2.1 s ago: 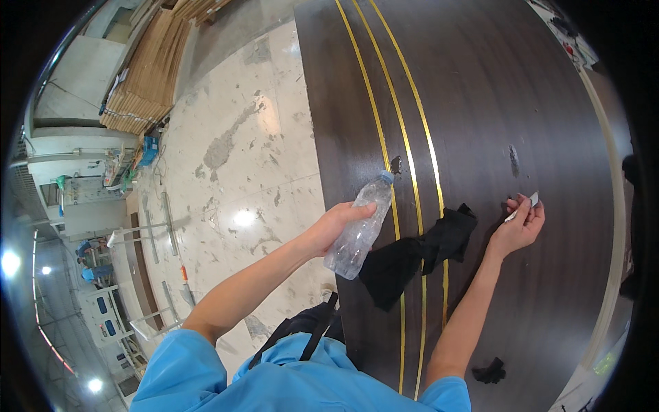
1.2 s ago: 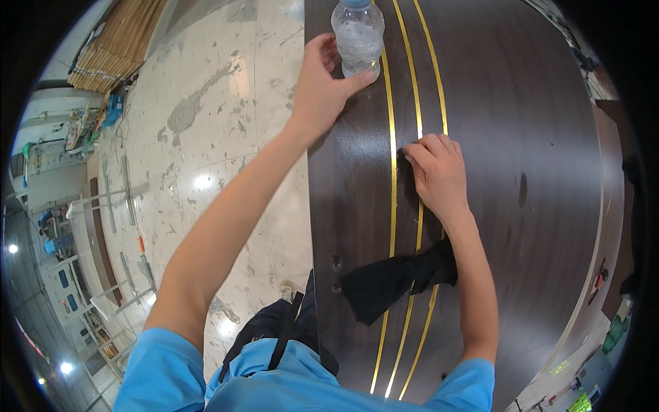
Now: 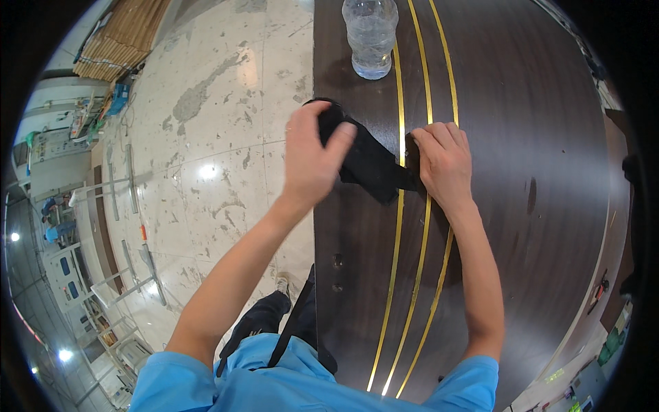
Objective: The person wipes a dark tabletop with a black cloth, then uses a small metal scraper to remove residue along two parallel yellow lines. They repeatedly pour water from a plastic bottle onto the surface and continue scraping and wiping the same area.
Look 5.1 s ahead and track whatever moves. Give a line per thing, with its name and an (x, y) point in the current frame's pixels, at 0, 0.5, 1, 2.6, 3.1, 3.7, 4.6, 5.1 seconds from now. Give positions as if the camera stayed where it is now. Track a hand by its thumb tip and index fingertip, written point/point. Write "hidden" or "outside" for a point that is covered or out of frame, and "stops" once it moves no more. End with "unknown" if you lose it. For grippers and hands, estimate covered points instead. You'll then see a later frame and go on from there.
large black cloth: (362, 158) (347, 111) (350, 110) (352, 113) (380, 218) (342, 152) stops
small flat metal scraper: hidden (407, 159) (411, 167) (429, 178) (436, 171) (410, 125) (408, 174) (408, 211)
left hand: (337, 128)/(321, 104) (341, 117)/(357, 97) (342, 118)/(361, 97) (354, 120)/(362, 95) (378, 248)/(399, 240) (345, 171)/(358, 144) stops
right hand: (424, 148)/(414, 137) (424, 167)/(414, 157) (427, 178)/(417, 169) (437, 189)/(435, 181) (444, 177)/(443, 169) (424, 131)/(414, 124) (424, 184)/(414, 176) (421, 219)/(412, 212)

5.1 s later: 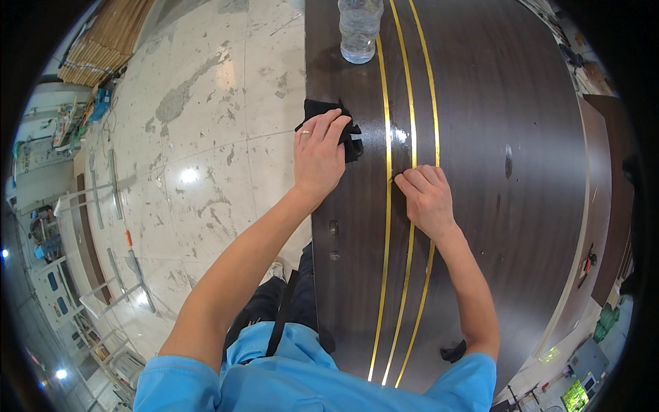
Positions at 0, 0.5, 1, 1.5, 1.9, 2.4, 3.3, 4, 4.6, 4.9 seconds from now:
large black cloth: (335, 129) (334, 129) (335, 128) (343, 155) (378, 235) (367, 247) (409, 270) (385, 218) (354, 202) (412, 135)
small flat metal scraper: (395, 180) (397, 163) (395, 171) (411, 185) (448, 270) (450, 293) (473, 306) (450, 271) (371, 261) (347, 273)
left hand: (338, 145)/(346, 118) (336, 144)/(347, 119) (339, 145)/(346, 118) (344, 162)/(350, 142) (388, 264)/(411, 250) (379, 271)/(406, 261) (414, 283)/(439, 270) (392, 235)/(419, 210) (345, 221)/(380, 226) (414, 152)/(443, 140)
right hand: (408, 188)/(399, 180) (410, 169)/(402, 162) (409, 179)/(400, 171) (410, 194)/(411, 185) (460, 259)/(462, 252) (449, 283)/(451, 277) (476, 298)/(478, 294) (465, 270)/(466, 264) (377, 257)/(387, 261) (355, 271)/(363, 277)

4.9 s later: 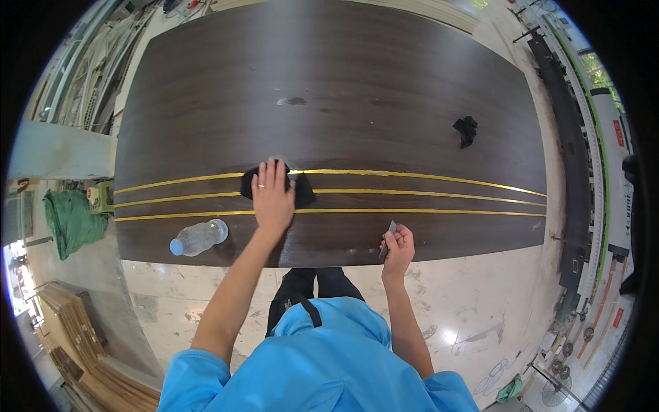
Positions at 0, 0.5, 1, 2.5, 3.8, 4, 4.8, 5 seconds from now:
clear plastic water bottle with blue cap: (200, 238) (200, 238) (200, 238) (129, 229) (108, 129) (122, 118) (150, 94) (147, 98)
large black cloth: (278, 186) (297, 222) (99, 200) (178, 195) stops
small flat metal scraper: (388, 238) (386, 205) (349, 211) (216, 197) (194, 215) (207, 200) (156, 201) (162, 201)
left hand: (292, 184)/(280, 161) (308, 216)/(308, 203) (61, 191)/(71, 181) (149, 240)/(140, 228) (142, 129)/(146, 106) (157, 124)/(163, 98) (185, 117)/(192, 92) (186, 116)/(194, 90)
right hand: (387, 232)/(393, 224) (384, 197)/(387, 189) (348, 204)/(351, 196) (211, 187)/(214, 182) (194, 208)/(202, 204) (208, 191)/(217, 187) (156, 204)/(158, 201) (161, 205)/(163, 202)

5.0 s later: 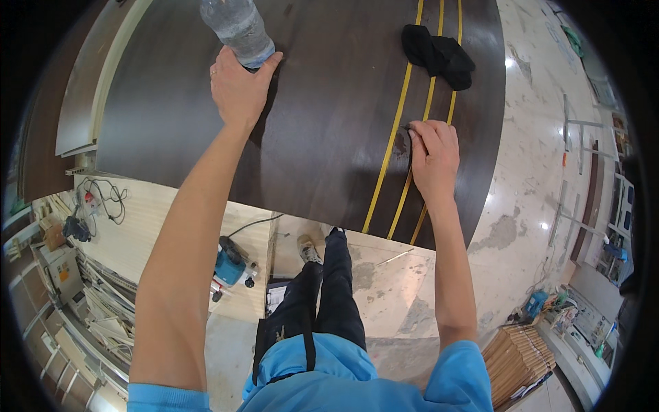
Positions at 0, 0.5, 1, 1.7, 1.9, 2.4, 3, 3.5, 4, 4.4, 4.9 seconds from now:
small flat metal scraper: (409, 130) (413, 114) (409, 115) (403, 131) (402, 135) (401, 149) (397, 159) (437, 132) (404, 145) (402, 145) (398, 155)
right hand: (415, 132)/(413, 125) (416, 115)/(414, 108) (418, 119)/(410, 109) (415, 137)/(405, 126) (414, 142)/(404, 131) (412, 154)/(403, 145) (408, 168)/(397, 157) (438, 139)/(436, 127) (410, 147)/(407, 140) (409, 149)/(404, 141) (408, 160)/(400, 152)

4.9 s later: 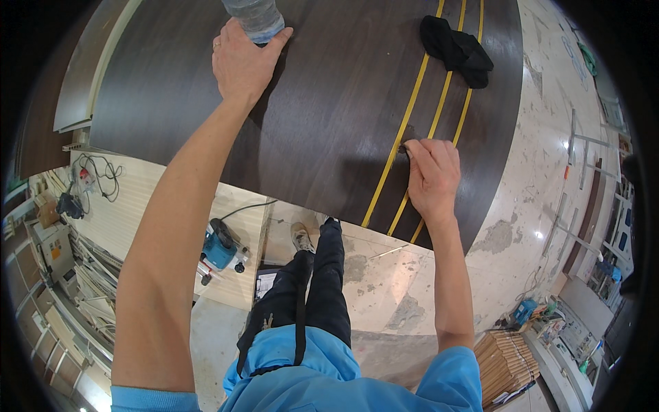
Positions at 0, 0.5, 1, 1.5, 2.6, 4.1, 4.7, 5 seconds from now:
large black cloth: (456, 50) (456, 50) (456, 50) (456, 50) (456, 50) (384, 186) (385, 188) (473, 55)
small flat metal scraper: (406, 148) (402, 157) (400, 161) (410, 160) (430, 90) (553, 187) (532, 115) (535, 54)
left hand: (292, 32)/(245, 23) (293, 32)/(245, 20) (293, 31)/(244, 21) (292, 32)/(244, 21) (266, 56)/(230, 51) (374, 177)/(336, 161) (379, 177)/(342, 186) (479, 55)/(455, 30)
right hand: (415, 155)/(408, 145) (411, 166)/(404, 154) (410, 171)/(402, 159) (406, 181)/(398, 168) (429, 100)/(431, 86) (558, 169)/(553, 168) (532, 100)/(526, 96) (529, 38)/(523, 35)

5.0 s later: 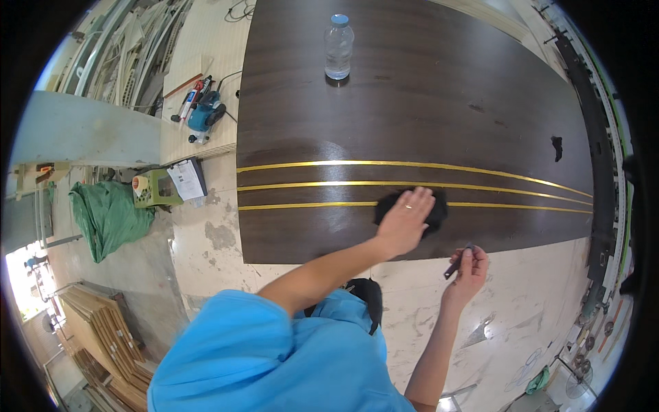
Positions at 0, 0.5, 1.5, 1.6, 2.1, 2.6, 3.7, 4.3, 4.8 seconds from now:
clear plastic water bottle with blue cap: (338, 47) (338, 47) (339, 59) (354, 61) (429, 209) (432, 214) (381, 217) stops
large black cloth: (411, 211) (321, 168) (388, 193) stops
small flat metal scraper: (457, 264) (478, 220) (500, 150) (500, 151) (495, 156) (495, 152) (414, 160) (418, 161) (424, 161)
left hand: (421, 223)/(426, 193) (328, 167)/(303, 149) (335, 49)/(299, 39) (355, 55)/(319, 42) (440, 217)/(408, 209) (442, 214)/(408, 215) (406, 202)/(378, 212) stops
right hand: (467, 251)/(466, 247) (485, 208)/(483, 205) (504, 138)/(502, 137) (503, 138)/(501, 137) (494, 143)/(490, 142) (491, 141)/(487, 138) (416, 154)/(414, 157) (421, 151)/(418, 158) (430, 152)/(426, 159)

